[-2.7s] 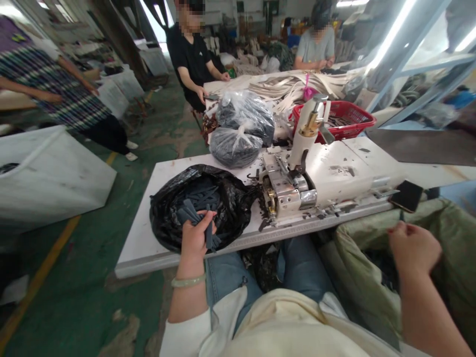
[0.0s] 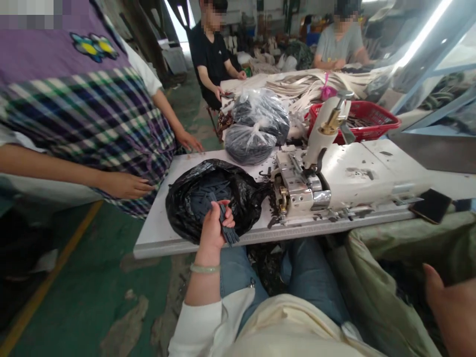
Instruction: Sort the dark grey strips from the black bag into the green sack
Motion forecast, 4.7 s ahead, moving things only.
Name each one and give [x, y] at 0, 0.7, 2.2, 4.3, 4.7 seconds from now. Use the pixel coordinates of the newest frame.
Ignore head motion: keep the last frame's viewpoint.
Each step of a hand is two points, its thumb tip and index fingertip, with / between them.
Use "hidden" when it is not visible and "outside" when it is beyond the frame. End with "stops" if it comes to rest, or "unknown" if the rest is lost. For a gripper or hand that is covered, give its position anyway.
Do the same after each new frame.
bundle of dark grey strips: [225, 220] [205, 212] [218, 220] [227, 213] [240, 225]
dark grey strip: hidden [227, 221] [237, 218] hidden hidden
left hand: [218, 200]/[230, 202] [204, 196]/[207, 196] [232, 217]/[227, 215] [241, 204]/[234, 208] [254, 216]/[252, 221]
right hand: [419, 258]/[429, 255] [236, 226]/[241, 237] [246, 206]/[241, 206] unknown

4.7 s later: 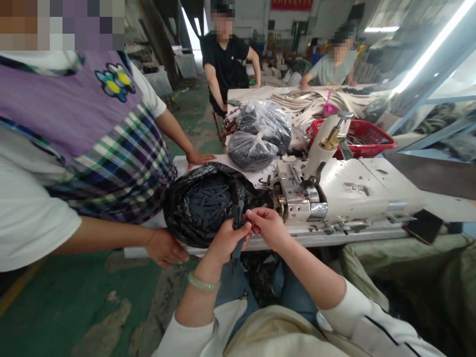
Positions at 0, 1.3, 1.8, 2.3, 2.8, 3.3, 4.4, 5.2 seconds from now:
bundle of dark grey strips: [237, 232] [226, 233] [237, 233] [233, 233] [220, 229] [229, 239] [245, 236] [244, 235]
dark grey strip: [242, 212] [330, 201] hidden hidden hidden hidden hidden hidden
dark grey strip: hidden hidden hidden [244, 228] [243, 228] [260, 231] [304, 207] [377, 222]
left hand: [252, 223]/[249, 229] [238, 220]/[237, 229] [246, 215]/[252, 212] [241, 216]/[241, 213] [237, 223]/[231, 227] [246, 234]/[243, 241] [262, 235]/[261, 238] [256, 224]/[260, 229]
right hand: [250, 212]/[245, 218] [338, 204]/[336, 216] [345, 259]/[337, 259] [249, 240]/[249, 251] [259, 236]/[253, 235] [274, 229]/[268, 224] [306, 210]/[302, 219] [380, 230]/[368, 235]

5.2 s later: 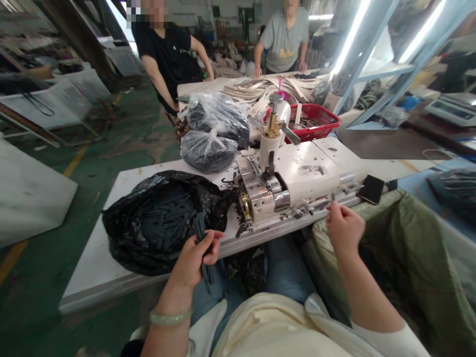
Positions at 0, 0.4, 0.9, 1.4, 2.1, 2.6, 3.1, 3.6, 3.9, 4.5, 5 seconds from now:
bundle of dark grey strips: [204, 250] [219, 247] [207, 258] [190, 255] [212, 256] [210, 257] [214, 254] [207, 252] [205, 252] [212, 243] [205, 252]
dark grey strip: hidden hidden [222, 254] [230, 235] [241, 242] [241, 245] [248, 236] [271, 197] [269, 191] hidden hidden
left hand: [216, 234]/[223, 237] [228, 232]/[233, 223] [213, 237]/[218, 224] [206, 239]/[207, 227] [235, 252]/[228, 254] [232, 260]/[234, 254] [234, 259]/[238, 252] [228, 247]/[229, 250] [225, 246]/[227, 249] [227, 232]/[230, 224] [212, 226]/[219, 222]
right hand: [335, 206]/[327, 213] [316, 239]/[312, 241] [225, 255]/[225, 265] [242, 241]/[241, 249] [244, 249]/[241, 220] [247, 243]/[243, 223] [251, 236]/[248, 225] [270, 198]/[271, 207] [269, 192]/[271, 200] [343, 234]/[345, 235] [236, 244]/[238, 257]

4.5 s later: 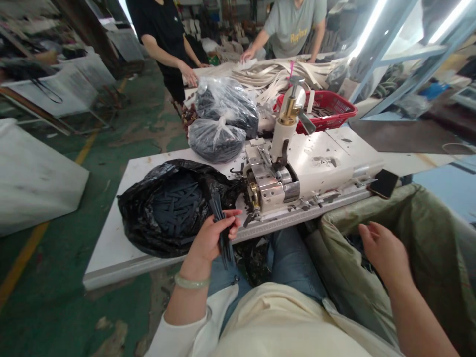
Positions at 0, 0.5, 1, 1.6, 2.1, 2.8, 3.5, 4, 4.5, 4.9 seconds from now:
bundle of dark grey strips: [223, 229] [217, 238] [232, 225] [252, 232] [255, 241] [255, 242] [226, 246] [238, 244] [242, 264] [233, 259]
dark grey strip: hidden [232, 231] [254, 223] [286, 224] [283, 226] [285, 229] [283, 183] hidden hidden hidden
dark grey strip: hidden hidden hidden hidden hidden hidden hidden hidden [253, 241] [262, 229]
left hand: [237, 219]/[241, 212] [223, 213]/[230, 210] [250, 227]/[246, 236] [273, 235]/[270, 241] [276, 243]/[281, 241] [276, 245]/[271, 247] [242, 235]/[245, 240] [255, 234]/[258, 229] [261, 257]/[260, 267] [251, 244]/[255, 246]
right hand: [353, 227]/[354, 227] [246, 231]/[248, 244] [258, 223]/[256, 227] [297, 227]/[285, 216] [291, 223]/[284, 221] [291, 232]/[282, 230] [282, 183]/[285, 193] [386, 239]/[416, 241] [259, 221]/[253, 230] [275, 212]/[268, 214]

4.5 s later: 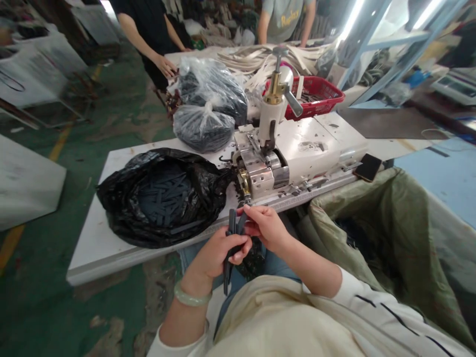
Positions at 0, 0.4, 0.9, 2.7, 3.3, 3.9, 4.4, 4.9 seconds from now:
bundle of dark grey strips: [230, 246] [221, 242] [214, 233] [192, 227] [209, 224] [213, 220] [202, 211] [211, 223]
dark grey strip: [241, 224] [249, 212] [243, 225] [265, 167] hidden hidden hidden hidden
dark grey strip: hidden hidden hidden hidden hidden [226, 210] [230, 216] [236, 231]
left hand: [249, 238]/[248, 248] [238, 226]/[243, 229] [231, 219]/[232, 214] [205, 207]/[211, 214] [218, 207]/[222, 195] [217, 198]/[223, 193] [222, 207]/[223, 212] [232, 223]/[229, 224]
right hand: [246, 205]/[241, 214] [262, 196]/[256, 198] [261, 239]/[252, 239] [266, 167]/[269, 178] [348, 204]/[354, 203] [230, 223]/[235, 232] [242, 221]/[237, 219] [239, 233]/[238, 241]

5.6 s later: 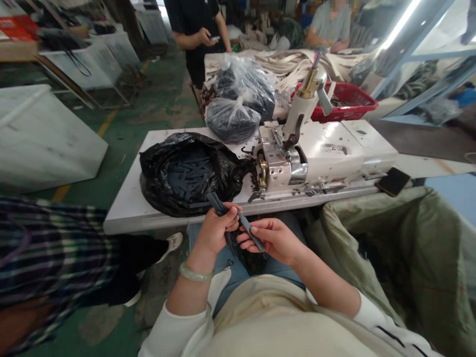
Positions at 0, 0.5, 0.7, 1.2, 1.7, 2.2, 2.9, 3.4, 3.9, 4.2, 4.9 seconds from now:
bundle of dark grey strips: [223, 218] [228, 221] [228, 218] [229, 216] [228, 220] [207, 218] [211, 214] [237, 214] [216, 221] [233, 216] [230, 225]
dark grey strip: [251, 231] [255, 240] [253, 238] [253, 237] [251, 235] [287, 176] [323, 169] hidden hidden hidden hidden
dark grey strip: hidden hidden hidden hidden hidden hidden hidden hidden [242, 222] [261, 220] [288, 164]
left hand: [239, 209]/[241, 212] [245, 214]/[246, 216] [245, 214]/[245, 217] [246, 213]/[245, 216] [244, 210]/[246, 215] [219, 201]/[225, 205] [217, 194]/[227, 198] [234, 191]/[246, 188] [231, 209]/[230, 214] [251, 212]/[245, 220] [242, 210]/[243, 221]
right hand: [251, 230]/[242, 231] [255, 225]/[238, 237] [251, 227]/[236, 235] [256, 220]/[236, 232] [249, 227]/[241, 233] [285, 177]/[283, 188] [328, 172]/[323, 177] [276, 218]/[271, 223] [252, 232]/[251, 245] [262, 228]/[255, 215] [289, 164]/[291, 172]

